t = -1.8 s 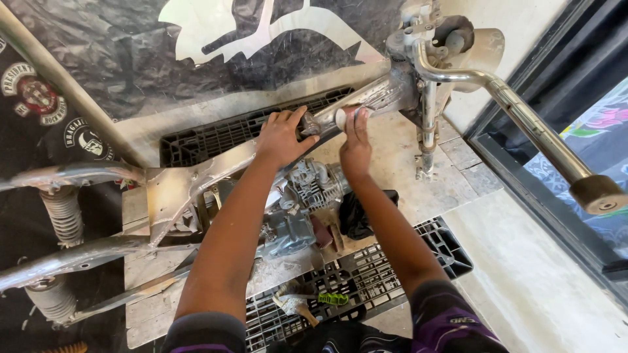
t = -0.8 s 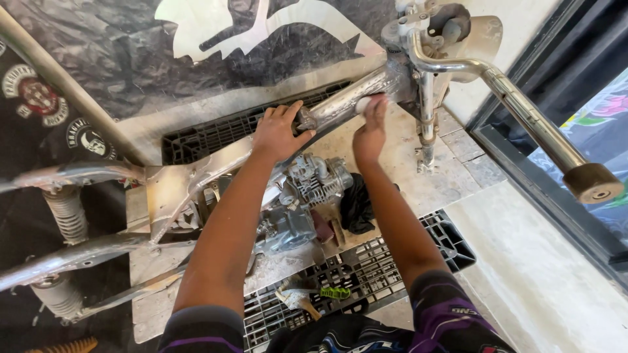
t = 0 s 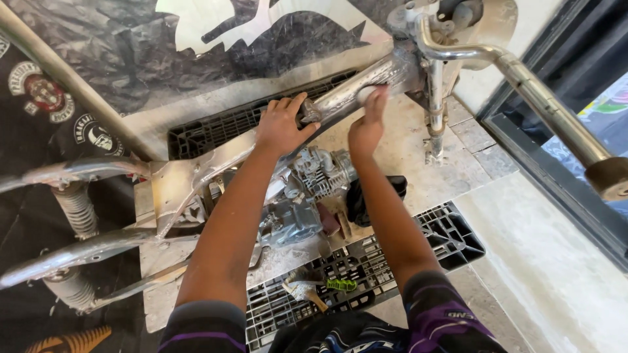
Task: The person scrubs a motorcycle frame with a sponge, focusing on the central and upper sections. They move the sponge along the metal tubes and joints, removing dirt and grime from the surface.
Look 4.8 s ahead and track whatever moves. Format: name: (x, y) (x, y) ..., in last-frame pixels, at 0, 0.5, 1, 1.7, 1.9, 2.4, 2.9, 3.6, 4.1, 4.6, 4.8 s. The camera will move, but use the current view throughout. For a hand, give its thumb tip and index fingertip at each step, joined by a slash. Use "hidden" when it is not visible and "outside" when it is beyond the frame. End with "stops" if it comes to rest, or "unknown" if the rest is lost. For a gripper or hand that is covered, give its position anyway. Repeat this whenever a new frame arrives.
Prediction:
white and maroon sanding sponge: (371, 94) (334, 209) (398, 184) (350, 106) (394, 73) (384, 61) (347, 82) (313, 102) (304, 108) (303, 112) (352, 79)
left hand: (316, 124)/(305, 93) (321, 135)/(303, 94) (267, 187)/(244, 144) (266, 188)/(241, 148) (264, 188)/(241, 150) (238, 162)/(225, 143) (237, 164)/(224, 146) (233, 165)/(217, 149) stops
right hand: (367, 116)/(373, 89) (338, 197)/(336, 189) (385, 202)/(391, 186) (338, 112)/(342, 108) (379, 78)/(387, 77) (383, 74)/(376, 59) (345, 87)/(334, 88) (313, 106)/(308, 109) (313, 112)/(307, 113) (310, 118)/(302, 119) (355, 80)/(339, 77)

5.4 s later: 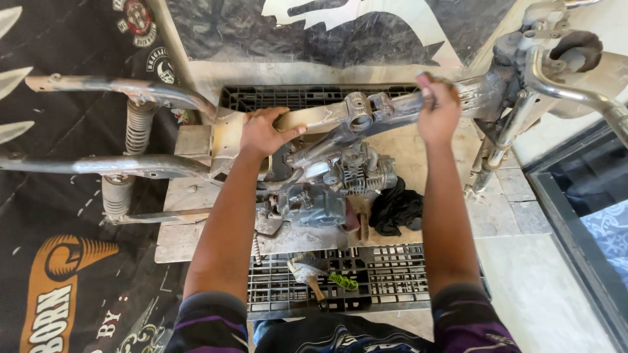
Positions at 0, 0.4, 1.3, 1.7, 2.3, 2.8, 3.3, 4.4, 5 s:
white and maroon sanding sponge: (431, 82) (433, 76) (377, 92) (375, 91) (421, 71) (403, 83) (399, 86) (394, 88) (425, 73)
right hand: (426, 88)/(423, 85) (430, 79)/(426, 79) (376, 100)/(371, 95) (376, 96)/(370, 93) (413, 78)/(411, 77) (399, 89)/(395, 84) (399, 92)/(393, 87) (392, 95)/(390, 93) (419, 82)/(410, 74)

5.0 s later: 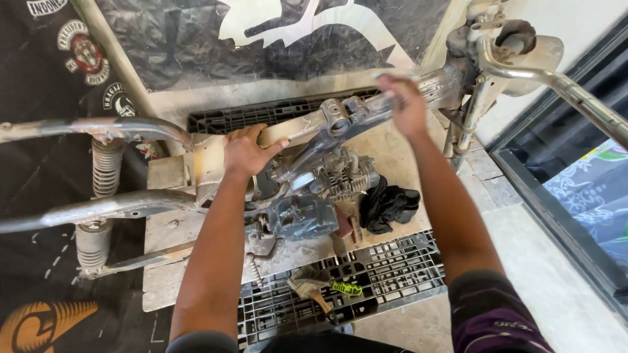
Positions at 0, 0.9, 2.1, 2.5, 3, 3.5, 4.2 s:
white and maroon sanding sponge: (391, 80) (351, 103) (330, 112) (289, 130) (278, 147) (262, 152) (282, 136)
left hand: (285, 142)/(266, 126) (287, 141)/(266, 127) (286, 145)/(265, 133) (284, 158)/(263, 127) (248, 181)/(232, 147) (244, 185)/(228, 149) (231, 185)/(226, 150)
right hand: (387, 90)/(378, 83) (351, 108)/(349, 106) (326, 122)/(313, 120) (284, 149)/(277, 144) (277, 162)/(265, 156) (271, 169)/(248, 159) (287, 153)/(273, 146)

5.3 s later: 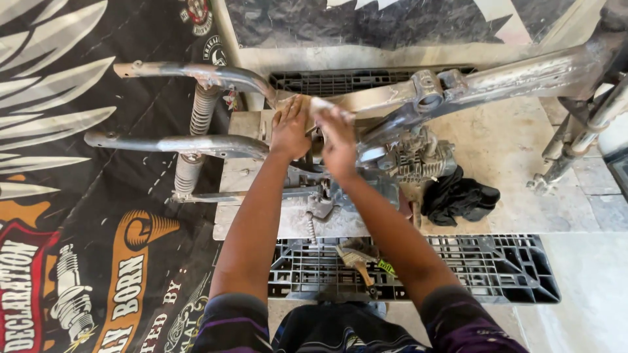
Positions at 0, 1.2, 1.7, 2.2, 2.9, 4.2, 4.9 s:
white and maroon sanding sponge: (329, 109) (353, 102) (365, 122) (342, 135) (339, 148) (333, 145) (346, 149)
right hand: (333, 128)/(317, 115) (354, 121)/(341, 110) (365, 138)/(350, 129) (344, 150)/(337, 140) (331, 165)/(326, 149) (331, 167)/(323, 158) (346, 169)/(335, 155)

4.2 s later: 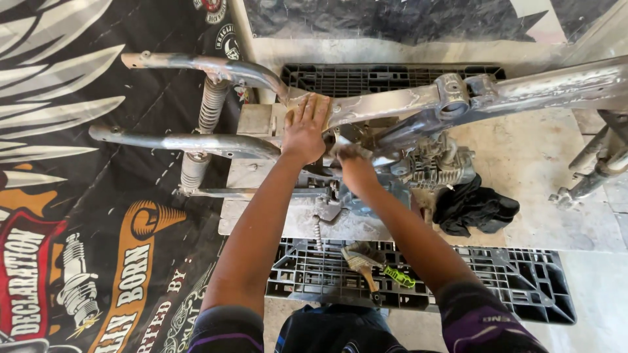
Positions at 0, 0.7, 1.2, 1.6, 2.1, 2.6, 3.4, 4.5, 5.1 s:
white and maroon sanding sponge: (348, 147) (362, 152) (364, 157) (332, 162) (321, 163) (321, 162) (339, 157) (371, 161) (349, 156)
left hand: (317, 138)/(327, 99) (317, 136)/(327, 97) (316, 136)/(325, 98) (322, 141)/(329, 98) (336, 117)/(333, 95) (339, 118)/(337, 95) (338, 119)/(336, 97) stops
right hand: (346, 169)/(338, 159) (361, 172)/(350, 157) (369, 175)/(356, 162) (339, 183)/(317, 170) (314, 164)/(306, 156) (312, 165)/(306, 158) (349, 174)/(325, 165) (376, 180)/(364, 163) (352, 173)/(335, 161)

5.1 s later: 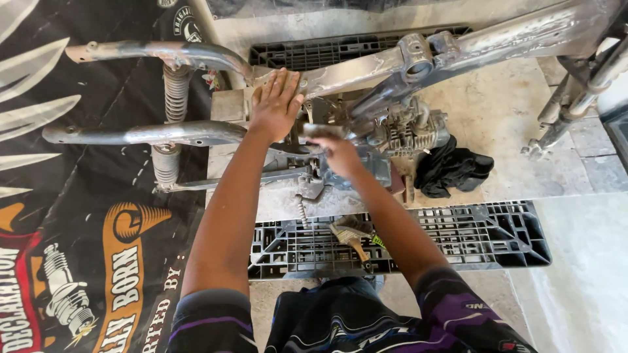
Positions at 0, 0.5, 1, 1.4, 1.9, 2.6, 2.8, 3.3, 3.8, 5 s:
white and maroon sanding sponge: (323, 132) (319, 142) (370, 85) (307, 78) (301, 90) (268, 106) (288, 85) (264, 56) (267, 54) (189, 99)
left hand: (303, 95)/(298, 74) (306, 93)/(299, 70) (231, 146)/(203, 113) (164, 116)/(103, 126) (193, 137)/(168, 126) (192, 139)/(176, 108) (187, 140)/(172, 120) (202, 140)/(171, 114) (203, 141)/(170, 113) (202, 134)/(169, 113)
right hand: (328, 150)/(310, 139) (329, 157)/(312, 148) (372, 104)/(365, 96) (295, 106)/(293, 87) (319, 120)/(285, 102) (277, 123)/(256, 123) (289, 101)/(278, 102) (259, 61)/(263, 65) (272, 78)/(262, 77) (188, 124)/(169, 107)

